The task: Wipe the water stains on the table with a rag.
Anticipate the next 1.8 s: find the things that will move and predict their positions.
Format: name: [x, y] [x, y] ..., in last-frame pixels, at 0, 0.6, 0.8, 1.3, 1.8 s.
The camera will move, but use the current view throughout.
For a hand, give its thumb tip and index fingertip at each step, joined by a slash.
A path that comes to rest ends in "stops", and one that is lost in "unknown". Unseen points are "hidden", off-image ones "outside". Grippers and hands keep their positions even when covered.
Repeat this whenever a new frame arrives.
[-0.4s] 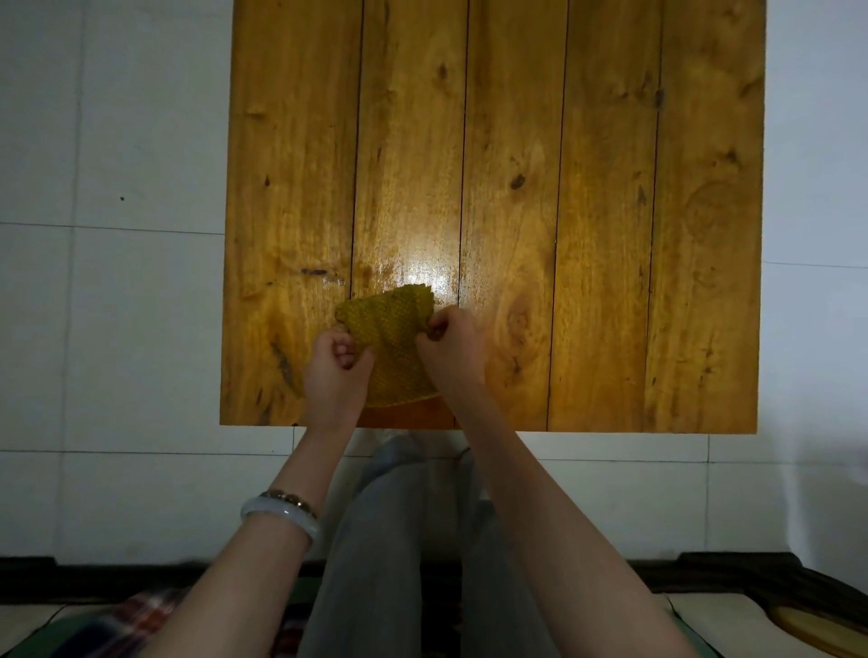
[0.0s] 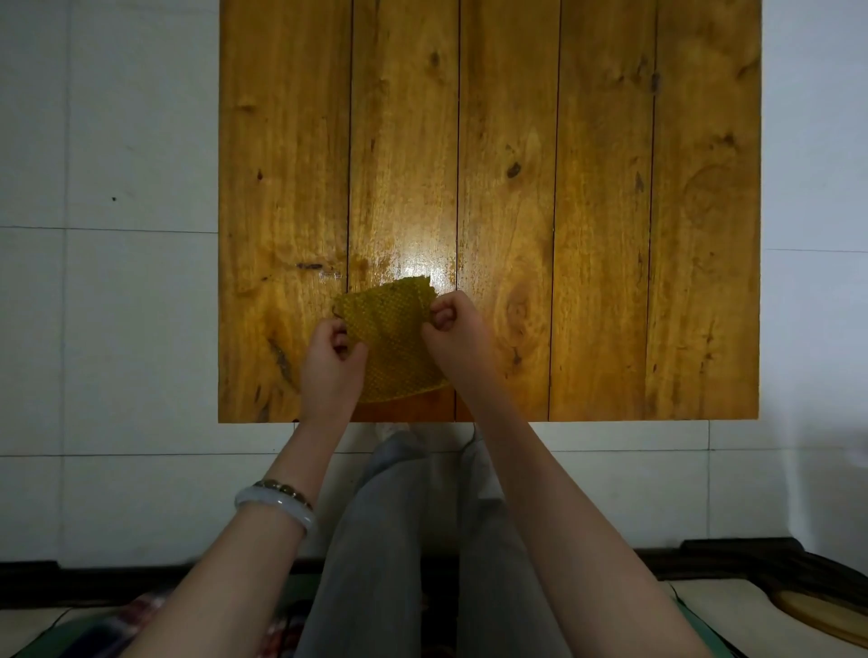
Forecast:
yellow-green folded rag: [393, 338] [515, 340] [599, 346] [701, 354] [707, 360]
left hand: [360, 339]/[354, 323] [472, 335]/[475, 314] [554, 340]/[560, 321] [661, 346]/[667, 328] [662, 351]/[660, 335]
right hand: [428, 329]/[430, 313] [560, 324]/[558, 305] [639, 331]/[641, 312] [739, 349]/[747, 332] [747, 356]/[761, 337]

